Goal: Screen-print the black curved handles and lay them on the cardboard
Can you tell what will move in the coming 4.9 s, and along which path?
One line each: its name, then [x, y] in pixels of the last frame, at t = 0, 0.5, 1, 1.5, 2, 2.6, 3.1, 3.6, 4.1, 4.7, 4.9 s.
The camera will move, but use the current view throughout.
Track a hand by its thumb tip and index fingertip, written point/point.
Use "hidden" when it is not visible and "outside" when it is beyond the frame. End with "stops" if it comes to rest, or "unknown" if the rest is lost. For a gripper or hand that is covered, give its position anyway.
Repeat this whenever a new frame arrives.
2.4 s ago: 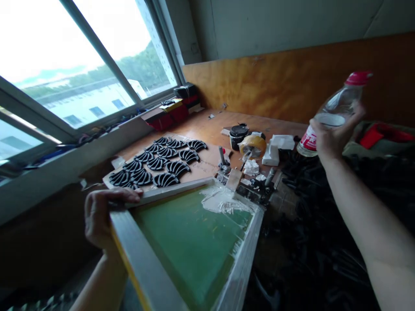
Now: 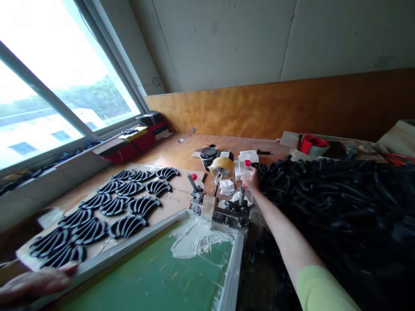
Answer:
small wooden squeegee: [208, 208] [208, 208] [206, 222] [193, 225] [201, 231] [196, 257] [189, 273] [203, 262] [208, 260] [175, 252] [168, 258]
right hand: [242, 177]/[250, 167] [263, 179]/[264, 171] [204, 233]/[203, 222] [194, 227]/[194, 227] [208, 231]/[208, 232] [209, 257]/[210, 256] [209, 264]/[208, 265] [226, 256]/[221, 255] [238, 251]/[230, 249] [206, 240]/[209, 236] [202, 241]/[203, 239]

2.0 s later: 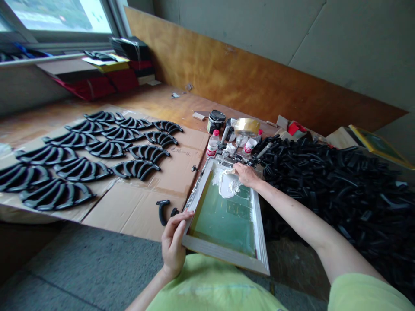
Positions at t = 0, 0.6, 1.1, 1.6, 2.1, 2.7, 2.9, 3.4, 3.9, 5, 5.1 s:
small wooden squeegee: [231, 171] [239, 181] [239, 187] [248, 182] [252, 181] [238, 173] [231, 176] [236, 175] [229, 177] [241, 174] [244, 168]
right hand: [237, 171]/[235, 172] [244, 183]/[244, 183] [245, 186]/[242, 188] [253, 183]/[248, 184] [260, 181]/[253, 181] [239, 175]/[239, 173] [235, 176]/[233, 175] [235, 178]/[236, 177] [233, 177]/[231, 177] [235, 175]/[233, 170] [236, 171]/[236, 162]

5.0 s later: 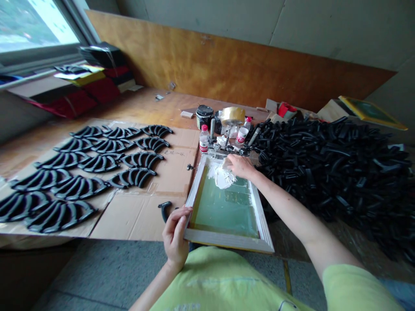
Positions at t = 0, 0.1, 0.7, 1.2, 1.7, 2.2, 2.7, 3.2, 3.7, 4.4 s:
screen-printing frame with green mesh: [226, 201] [226, 201] [235, 168] [226, 178] [237, 156] [229, 190] [223, 200] [223, 200] [227, 198] [228, 158]
small wooden squeegee: [228, 163] [229, 157] [247, 153] [247, 153] [247, 153] [247, 153] [232, 168] [231, 181] [245, 155] [245, 155]
black curved handle: hidden hidden hidden hidden [231, 185] hidden hidden hidden hidden [197, 204]
left hand: [182, 219]/[188, 215] [181, 218]/[188, 214] [186, 146]/[192, 159] [185, 160]/[191, 169] [184, 139]/[195, 146] [189, 176]/[193, 178] [196, 204]/[194, 197] [196, 204]/[194, 198] [190, 187]/[193, 183] [192, 204]/[195, 210]
right hand: [228, 166]/[226, 161] [229, 162]/[227, 153] [265, 179]/[261, 178] [255, 202]/[251, 190] [233, 187]/[227, 185] [256, 174]/[250, 167] [228, 170]/[227, 170] [229, 183]/[226, 185] [241, 154]/[242, 143] [223, 207]/[220, 204]

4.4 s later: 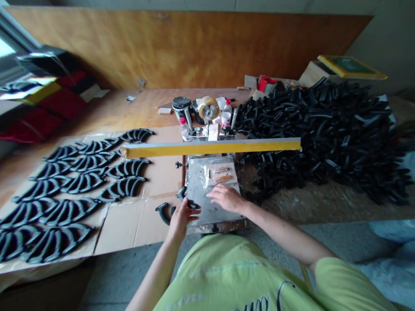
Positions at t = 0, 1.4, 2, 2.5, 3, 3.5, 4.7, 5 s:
screen-printing frame with green mesh: [213, 147] [218, 185] [217, 189] [217, 189] [231, 145] [222, 144] [217, 179] [217, 189]
small wooden squeegee: [213, 132] [213, 132] [198, 181] [203, 178] [204, 136] stops
black curved handle: [188, 200] [151, 219] stops
black curved handle: hidden hidden hidden hidden [214, 175] [180, 205] [141, 225] [141, 225]
left hand: [185, 200]/[191, 205] [171, 182]/[182, 179] [189, 195]/[187, 189] [189, 194]/[186, 188] [158, 152]/[173, 150] [177, 204]/[184, 208] [162, 172]/[179, 171] [186, 192]/[185, 184]
right hand: [217, 196]/[213, 194] [243, 159]/[236, 159] [218, 173]/[215, 175] [216, 173]/[213, 171] unknown

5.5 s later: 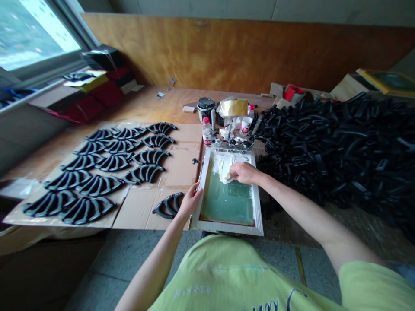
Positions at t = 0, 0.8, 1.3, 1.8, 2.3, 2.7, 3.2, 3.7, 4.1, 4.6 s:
screen-printing frame with green mesh: [229, 191] [251, 150] [249, 149] [249, 149] [249, 149] [249, 149] [249, 149] [235, 180] [229, 191] [229, 191]
small wooden squeegee: [230, 177] [233, 135] [233, 135] [233, 135] [233, 135] [233, 135] [233, 135] [233, 135] [230, 155] [227, 170]
black curved handle: [161, 211] [161, 211] [161, 211] [161, 211] [161, 211] [153, 204] [160, 205] [164, 205] stops
black curved handle: hidden [234, 175] [211, 192] [154, 215] [156, 207] stops
black curved handle: hidden hidden hidden [268, 172] [231, 175] [229, 175] [229, 175] hidden hidden hidden
left hand: [202, 189]/[201, 183] [190, 145]/[199, 146] [211, 190]/[215, 194] [158, 215]/[163, 224] [173, 207]/[166, 206] [181, 206]/[170, 200] [177, 191]/[172, 184] [189, 163]/[201, 168] [202, 191]/[199, 183] [202, 191]/[200, 185]
right hand: [234, 176]/[232, 178] [264, 147]/[262, 144] [223, 194]/[221, 191] [265, 178]/[267, 175] [234, 179]/[228, 176] [230, 181]/[227, 174] [229, 178]/[225, 171] unknown

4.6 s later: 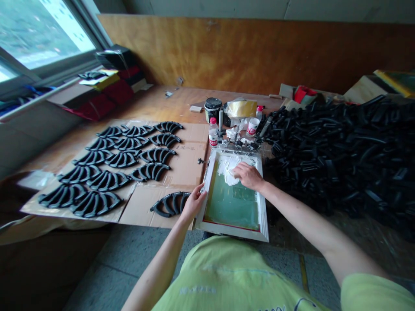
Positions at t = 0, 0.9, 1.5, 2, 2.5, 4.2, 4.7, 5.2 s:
screen-printing frame with green mesh: [234, 194] [262, 149] [259, 152] [259, 152] [259, 152] [259, 152] [259, 152] [239, 195]
small wooden squeegee: [233, 173] [237, 138] stops
black curved handle: [184, 201] [184, 201] [184, 201] [184, 201] [186, 199] [196, 128] stops
black curved handle: [177, 202] [177, 202] [177, 202] [177, 202] [178, 199] [191, 127] stops
black curved handle: [169, 204] [169, 204] [169, 204] [169, 204] [170, 199] [187, 127] [188, 130] [188, 130]
black curved handle: [160, 208] [160, 208] [160, 208] [160, 208] [162, 202] [183, 127] stops
black curved handle: hidden [239, 178] [154, 214] [151, 214] [152, 211] [178, 127] [180, 131] [180, 131]
black curved handle: hidden hidden [287, 182] [251, 173] [235, 177] hidden hidden hidden
left hand: [207, 192]/[205, 185] [200, 155]/[207, 153] [160, 214]/[166, 217] [159, 214]/[156, 220] [186, 205]/[172, 204] [196, 133]/[190, 130] [194, 143]/[197, 144] [202, 174]/[208, 175]
right hand: [240, 176]/[236, 179] [249, 178]/[248, 171] [283, 189]/[275, 187] [253, 181]/[252, 181] [239, 181]/[232, 177] unknown

